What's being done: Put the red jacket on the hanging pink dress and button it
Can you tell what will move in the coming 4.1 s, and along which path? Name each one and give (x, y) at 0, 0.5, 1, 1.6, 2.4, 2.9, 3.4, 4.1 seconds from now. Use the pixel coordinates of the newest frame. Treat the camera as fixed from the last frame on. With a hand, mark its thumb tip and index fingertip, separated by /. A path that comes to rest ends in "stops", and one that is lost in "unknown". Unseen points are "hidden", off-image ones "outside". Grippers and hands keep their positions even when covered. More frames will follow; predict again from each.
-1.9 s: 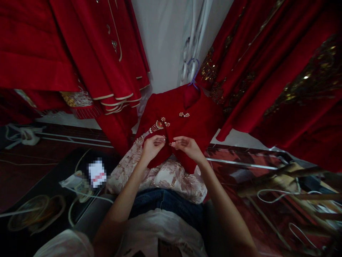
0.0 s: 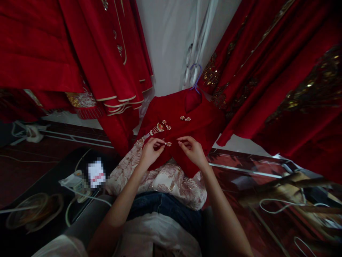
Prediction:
left hand: (163, 146)/(164, 144) (168, 146)/(168, 144) (169, 146)/(167, 145) (172, 132)/(173, 130) (178, 122)/(179, 120) (189, 119)/(187, 117) (189, 120)/(187, 119) (181, 117)/(180, 114)
right hand: (180, 142)/(178, 140) (180, 144)/(178, 142) (173, 148)/(172, 143) (179, 151)/(179, 145) (180, 151)/(180, 146) (181, 152)/(185, 149) (181, 152)/(185, 149) (188, 128)/(191, 117)

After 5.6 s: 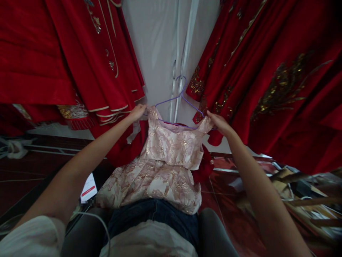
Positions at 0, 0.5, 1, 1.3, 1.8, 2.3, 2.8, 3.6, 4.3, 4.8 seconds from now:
red jacket: (131, 148) (137, 141) (137, 141) (137, 141) (137, 141) (137, 141) (137, 141) (137, 141) (137, 141) (134, 136)
left hand: (148, 105)/(149, 110) (149, 106)/(150, 108) (157, 129)/(156, 130) (180, 131)/(178, 132) (176, 138)/(176, 139) (174, 138)/(173, 139) (180, 138)/(180, 139) (139, 118)/(141, 119) (149, 112)/(149, 117) unknown
right hand: (208, 111)/(204, 119) (212, 117)/(212, 117) (205, 137)/(205, 136) (202, 136)/(202, 134) (226, 134)/(224, 134) (233, 131)/(228, 128) (206, 109)/(208, 110) (205, 110)/(207, 112) stops

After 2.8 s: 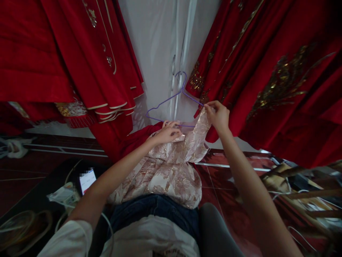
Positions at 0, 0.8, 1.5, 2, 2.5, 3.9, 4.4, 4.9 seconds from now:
red jacket: (136, 138) (136, 138) (136, 138) (134, 133) (130, 125) (143, 132) (155, 125) (161, 126)
left hand: (180, 134)/(180, 136) (139, 116)/(141, 116) (148, 109)/(148, 114) unknown
right hand: (206, 106)/(208, 106) (205, 106)/(207, 109) (204, 106)/(206, 111) (204, 106)/(206, 111) (204, 106)/(207, 111) (175, 111)/(177, 112) unknown

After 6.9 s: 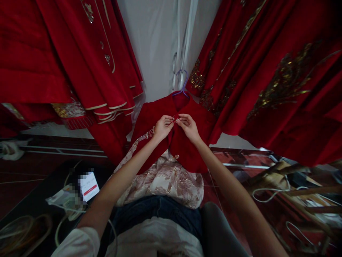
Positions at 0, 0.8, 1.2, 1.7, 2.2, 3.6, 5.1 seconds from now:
left hand: (173, 124)/(172, 119) (177, 122)/(177, 122) (179, 123)/(178, 124) (178, 123)/(179, 122) (177, 132)/(178, 125) (156, 131)/(154, 127) (161, 129)/(159, 127)
right hand: (177, 121)/(180, 116) (180, 119)/(180, 115) (179, 121)/(180, 116) (182, 121)/(182, 116) (176, 143)/(183, 130) (174, 145)/(180, 141) (162, 126)/(161, 126)

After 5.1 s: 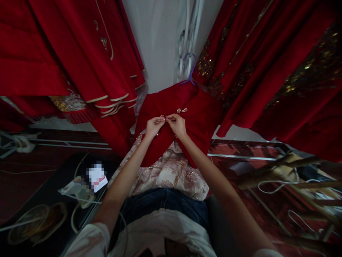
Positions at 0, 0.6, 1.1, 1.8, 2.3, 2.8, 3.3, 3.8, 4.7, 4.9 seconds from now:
left hand: (166, 121)/(164, 120) (166, 121)/(164, 120) (161, 135)/(159, 132) (162, 143)/(162, 141) (162, 143)/(161, 139) (162, 144)/(161, 140) (163, 148)/(164, 142) (164, 143)/(163, 138) (165, 143)/(165, 139) (165, 143)/(167, 140)
right hand: (168, 119)/(166, 118) (168, 119)/(166, 118) (180, 129)/(178, 128) (179, 144)/(181, 139) (165, 141)/(165, 139) (166, 141)/(165, 140) (170, 152)/(167, 140) (170, 148)/(168, 138) stops

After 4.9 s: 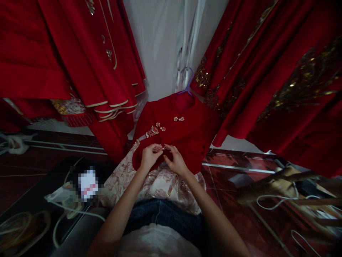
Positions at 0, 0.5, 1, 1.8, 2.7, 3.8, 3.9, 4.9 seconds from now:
left hand: (161, 151)/(162, 148) (162, 150)/(162, 147) (163, 149)/(161, 148) (164, 149)/(163, 148) (162, 132)/(164, 131) (182, 121)/(181, 121) (182, 121)/(180, 121) (166, 115)/(165, 113)
right hand: (166, 156)/(164, 145) (171, 151)/(169, 145) (168, 156)/(166, 147) (165, 158)/(166, 146) (175, 156)/(175, 150) (178, 157)/(178, 151) (178, 157)/(178, 152) (182, 108)/(194, 110)

